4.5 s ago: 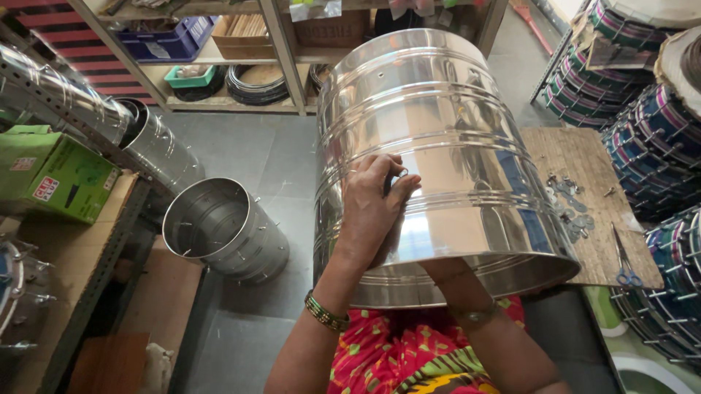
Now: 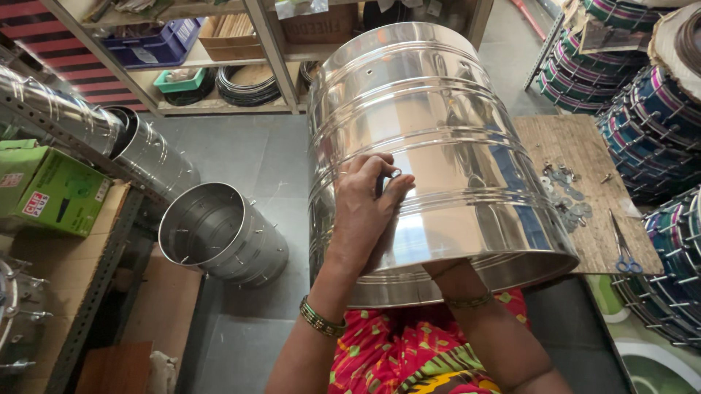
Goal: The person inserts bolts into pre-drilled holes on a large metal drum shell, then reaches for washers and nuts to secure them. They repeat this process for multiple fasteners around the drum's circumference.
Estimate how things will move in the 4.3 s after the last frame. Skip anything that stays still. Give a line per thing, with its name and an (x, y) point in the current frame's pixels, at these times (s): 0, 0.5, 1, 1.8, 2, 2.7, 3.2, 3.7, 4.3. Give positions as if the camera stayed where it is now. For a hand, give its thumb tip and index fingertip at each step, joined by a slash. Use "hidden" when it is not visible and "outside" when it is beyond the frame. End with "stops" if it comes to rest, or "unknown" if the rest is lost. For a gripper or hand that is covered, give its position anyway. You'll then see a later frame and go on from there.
large shiny steel drum shell: (424, 164) (433, 164) (438, 163) (430, 164) (432, 163) (429, 168) (429, 167) (437, 180) (422, 173)
small metal lug bolt: (392, 176) (394, 177) (395, 174) (394, 175) (394, 176) (386, 179) (394, 183) (401, 187) (365, 183)
left hand: (409, 179)/(392, 173) (411, 179)/(394, 176) (411, 177)/(396, 176) (409, 176)/(398, 173) (409, 176)/(399, 173) (403, 175)/(398, 172) (396, 173)/(397, 176) (389, 265)/(368, 214) (317, 273)/(311, 242)

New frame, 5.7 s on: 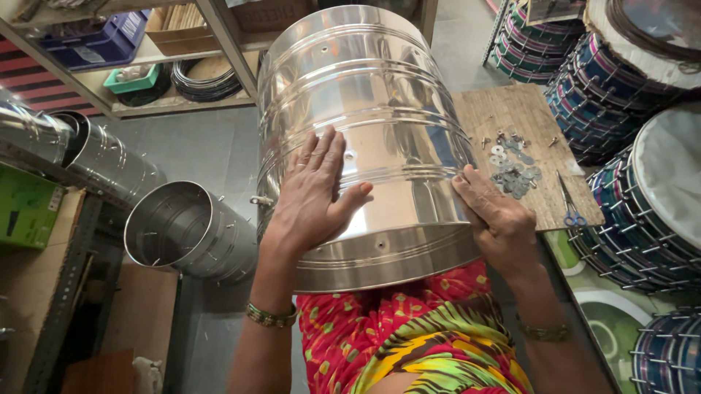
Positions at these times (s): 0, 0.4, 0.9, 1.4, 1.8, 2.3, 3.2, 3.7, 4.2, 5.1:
large shiny steel drum shell: (361, 150) (377, 134) (395, 117) (394, 126) (377, 129) (375, 128) (347, 135) (330, 142) (332, 138) (371, 134)
small metal lug bolt: (262, 201) (271, 185) hidden hidden hidden hidden hidden hidden hidden hidden
clear plastic bag of fasteners: hidden hidden (465, 175) (466, 170) (471, 161) (487, 167) (488, 176) (481, 179) (479, 177) (473, 176)
left hand: (368, 187)/(337, 135) (355, 194)/(334, 146) (345, 182)/(326, 138) (342, 194)/(318, 151) (321, 208)/(295, 161) (316, 200)/(291, 161) (270, 203)/(258, 173) (240, 198)/(242, 182) (242, 193)/(240, 179) (308, 201)/(284, 158)
right hand: (464, 202)/(458, 180) (475, 216)/(469, 191) (509, 228)/(506, 223) (454, 202)/(460, 183) (482, 180)/(478, 173) (513, 180)/(506, 178) (521, 199)/(518, 200) (485, 202)/(490, 205) (487, 208)/(487, 209) (496, 188)/(496, 191)

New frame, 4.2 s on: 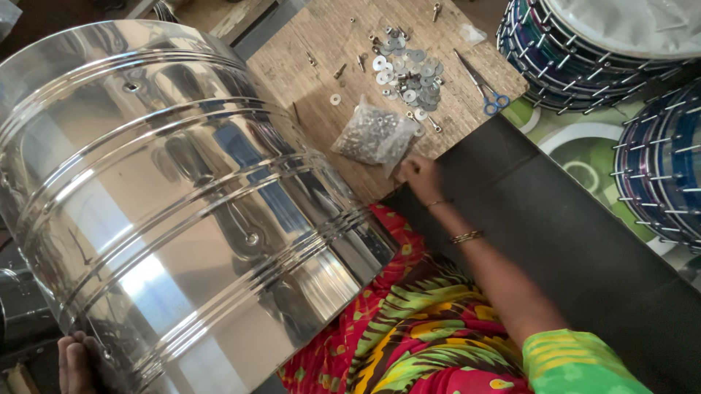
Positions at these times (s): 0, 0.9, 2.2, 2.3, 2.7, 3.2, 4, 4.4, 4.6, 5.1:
large shiny steel drum shell: (175, 208) (182, 216) (177, 233) (178, 236) (170, 242) (104, 314) (26, 383) (17, 376) (11, 384) outside
clear plastic bag of fasteners: (376, 136) (368, 138) (365, 144) (367, 146) (371, 158) (371, 158) hidden hidden hidden hidden
small metal lug bolt: hidden hidden hidden hidden hidden (258, 208) outside outside outside outside
left hand: (93, 366)/(79, 353) outside/(70, 346) outside/(56, 357) outside/(57, 356) outside/(54, 357) outside/(3, 392) outside outside outside outside
right hand: (404, 162)/(406, 161) (402, 133)/(406, 134) (398, 144)/(403, 150) (401, 145)/(406, 152) (405, 145)/(409, 149) (282, 196)/(266, 192) outside outside/(34, 383) outside/(5, 391) outside/(26, 387)

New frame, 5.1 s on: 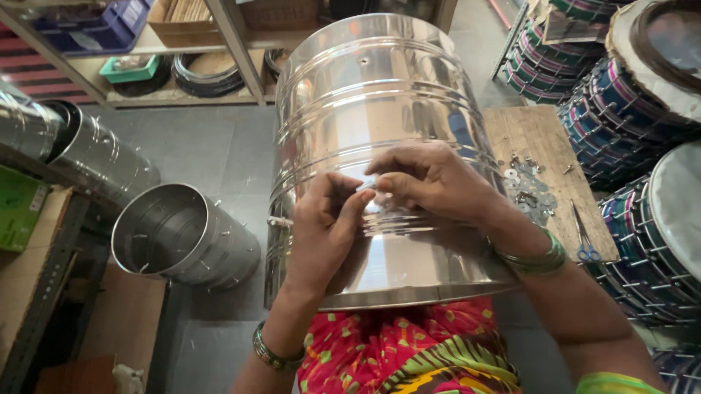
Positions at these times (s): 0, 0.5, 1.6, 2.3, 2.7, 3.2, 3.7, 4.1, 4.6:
large shiny steel drum shell: (383, 164) (371, 157) (371, 168) (390, 174) (393, 171) (379, 181) (386, 179) stops
small metal lug bolt: (279, 221) (280, 216) (273, 217) (275, 223) (273, 229) (262, 244) stops
small metal lug bolt: (368, 186) (371, 189) (368, 193) (377, 193) (386, 200) (391, 194) (378, 189) (388, 189) (378, 189)
left hand: (368, 194)/(359, 191) (368, 195)/(357, 193) (360, 200)/(353, 198) (364, 200)/(357, 197) (374, 207)/(365, 204) (381, 202)/(374, 200) (375, 197)/(368, 193) (384, 198)/(371, 195) (376, 199)/(369, 195)
right hand: (384, 181)/(374, 177) (392, 181)/(385, 177) (380, 202)/(366, 193) (421, 276)/(412, 198) (439, 264)/(407, 230) (428, 211)/(445, 189) (392, 178)/(394, 195) (400, 194)/(399, 182) (396, 184)/(388, 185)

